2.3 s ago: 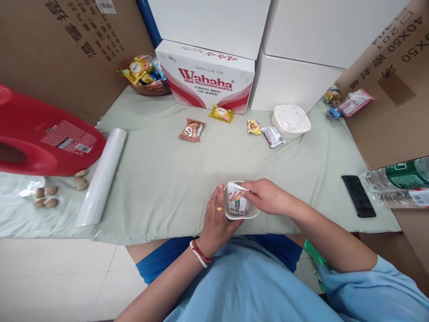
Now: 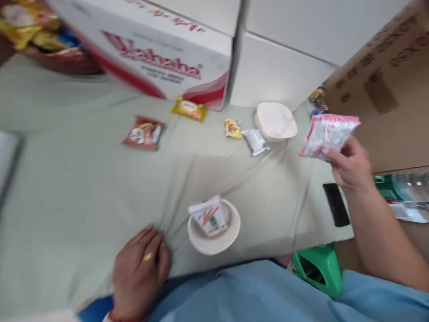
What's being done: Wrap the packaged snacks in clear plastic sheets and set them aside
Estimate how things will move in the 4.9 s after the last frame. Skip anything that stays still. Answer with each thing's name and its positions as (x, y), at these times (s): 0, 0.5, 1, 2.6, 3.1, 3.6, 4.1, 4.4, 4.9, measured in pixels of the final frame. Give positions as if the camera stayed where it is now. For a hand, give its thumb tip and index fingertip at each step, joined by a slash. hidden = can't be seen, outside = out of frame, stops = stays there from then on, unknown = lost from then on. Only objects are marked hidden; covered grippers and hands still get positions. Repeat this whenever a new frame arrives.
small white bowl: (214, 231) (214, 231) (205, 227) hidden hidden hidden hidden hidden hidden
white snack packet with green and orange print: (210, 217) (210, 217) (193, 208) hidden hidden hidden hidden hidden hidden
pink wafer packet: (328, 136) (182, 272) (181, 258) (352, 66) (339, 72) stops
translucent pink bowl: (57, 52) (57, 52) (57, 52) (57, 52) (57, 52) (57, 52) (53, 48) (41, 90) (140, 120)
bunch of assorted snack packets: (37, 25) (37, 25) (37, 25) (37, 25) (37, 25) (37, 25) (38, 28) (23, 66) (126, 97)
left hand: (167, 243)/(167, 235) (160, 252)/(168, 240) (183, 235)/(174, 206) unknown
right hand: (320, 151)/(328, 143) (233, 230)/(217, 238) (232, 219)/(212, 233) (335, 77)/(330, 90) (329, 87)/(326, 95) (288, 198)/(283, 186) (282, 216)/(285, 201) (282, 215)/(287, 199) (284, 213)/(281, 204)

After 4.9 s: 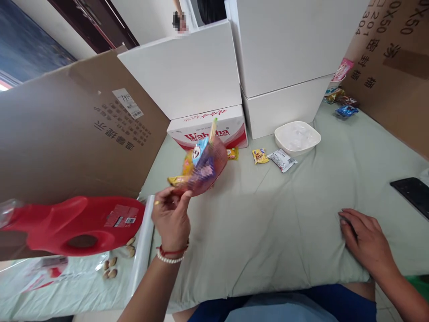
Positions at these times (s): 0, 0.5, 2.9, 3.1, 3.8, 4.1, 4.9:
translucent pink bowl: (204, 170) (231, 155) (338, 100) (337, 97) (333, 100) stops
bunch of assorted snack packets: (198, 161) (232, 161) (237, 162) stops
clear plastic sheet: (298, 135) (298, 135) (298, 135) (298, 135) (298, 135) (298, 135) (272, 187)
left hand: (188, 190)/(177, 191) (217, 173)/(216, 173) unknown
right hand: (342, 224)/(337, 214) (344, 222)/(337, 216) (320, 107)/(321, 113) (318, 106)/(320, 112) (340, 97)/(333, 107) (310, 127)/(316, 132) (262, 197)/(267, 193)

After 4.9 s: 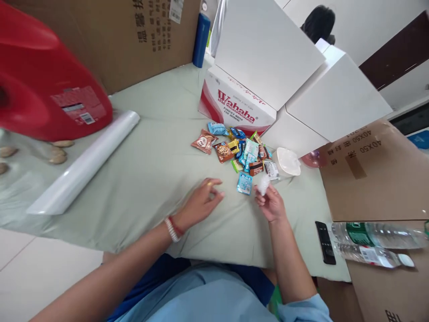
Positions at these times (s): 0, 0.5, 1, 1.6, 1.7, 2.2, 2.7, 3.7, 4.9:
clear plastic sheet: (263, 184) (239, 183) (230, 199) (229, 196) (233, 195) (245, 191) (236, 192) (227, 196) (240, 208)
left hand: (223, 193)/(223, 186) (230, 183)/(223, 183) (236, 192)/(229, 193) (234, 193)/(227, 192) (234, 190)/(228, 193) (230, 188)/(223, 188) (230, 185)/(224, 186) (220, 173)/(227, 193) (227, 176)/(230, 184)
right hand: (265, 185)/(264, 186) (249, 189)/(251, 193) (243, 192)/(244, 197) (232, 196)/(234, 196) (237, 198)/(236, 195) (255, 197)/(254, 196) (251, 200)/(251, 199) (247, 185)/(238, 189) (264, 221)/(265, 216)

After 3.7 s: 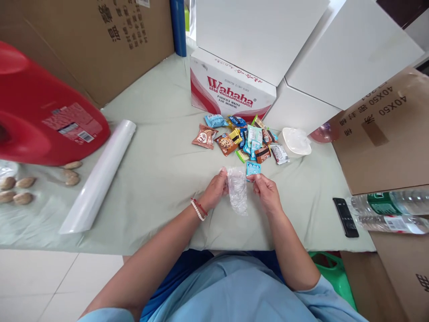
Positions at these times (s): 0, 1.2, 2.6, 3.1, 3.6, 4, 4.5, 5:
clear plastic sheet: (237, 189) (262, 199) (280, 215) (273, 218) (259, 217) (253, 213) stops
light blue snack packet: (253, 169) (253, 169) (253, 169) (253, 169) (253, 169) (250, 175) (276, 166) (257, 153)
left hand: (226, 167)/(237, 185) (233, 169)/(238, 175) (227, 203)/(219, 197) (239, 191)/(237, 185) (226, 201)/(226, 186) (221, 195)/(224, 180) (223, 197)/(224, 180) (224, 198)/(226, 180)
right hand: (256, 174)/(248, 180) (279, 207)/(279, 201) (300, 203)/(296, 205) (273, 187)/(272, 190) (282, 187)/(279, 186) (255, 174)/(242, 174) (278, 169)/(280, 169) (256, 154)/(262, 155)

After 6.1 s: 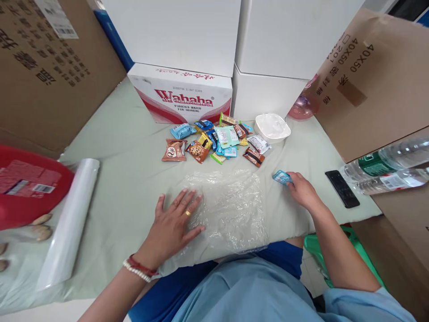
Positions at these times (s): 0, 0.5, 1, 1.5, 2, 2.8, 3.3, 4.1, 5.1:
clear plastic sheet: (225, 211) (225, 211) (225, 211) (225, 211) (225, 211) (217, 216) (222, 214) stops
light blue snack packet: (282, 177) (237, 196) (215, 208) (221, 204) (223, 205) (220, 210) stops
left hand: (202, 222)/(200, 196) (206, 236)/(199, 201) unknown
right hand: (289, 181)/(284, 174) (242, 200)/(226, 187) (225, 222)/(211, 202) (227, 215)/(218, 197) (228, 214)/(219, 200) (256, 230)/(247, 217) (252, 282)/(243, 283) (229, 215)/(208, 206) (238, 280)/(232, 286)

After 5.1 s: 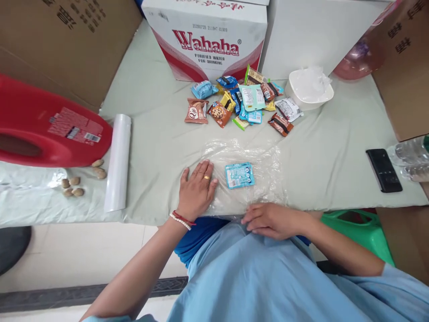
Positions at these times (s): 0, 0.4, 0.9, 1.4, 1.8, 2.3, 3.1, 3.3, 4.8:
light blue snack packet: (253, 116) (253, 116) (253, 116) (253, 116) (255, 116) (290, 127) (305, 156) (274, 157) (239, 172)
left hand: (214, 179)/(214, 164) (221, 187)/(211, 165) (220, 187)/(210, 165) (220, 187)/(210, 165) (219, 187)/(210, 164) (219, 186)/(210, 164) (221, 187)/(210, 163) (221, 187)/(210, 163) (212, 226)/(217, 213)
right hand: (254, 234)/(248, 237) (240, 187)/(230, 168) (233, 183)/(229, 165) (237, 186)/(233, 167) (259, 126)/(259, 119) (303, 128)/(295, 124) (301, 159)/(308, 148) (273, 168)/(275, 154) (277, 216)/(266, 207)

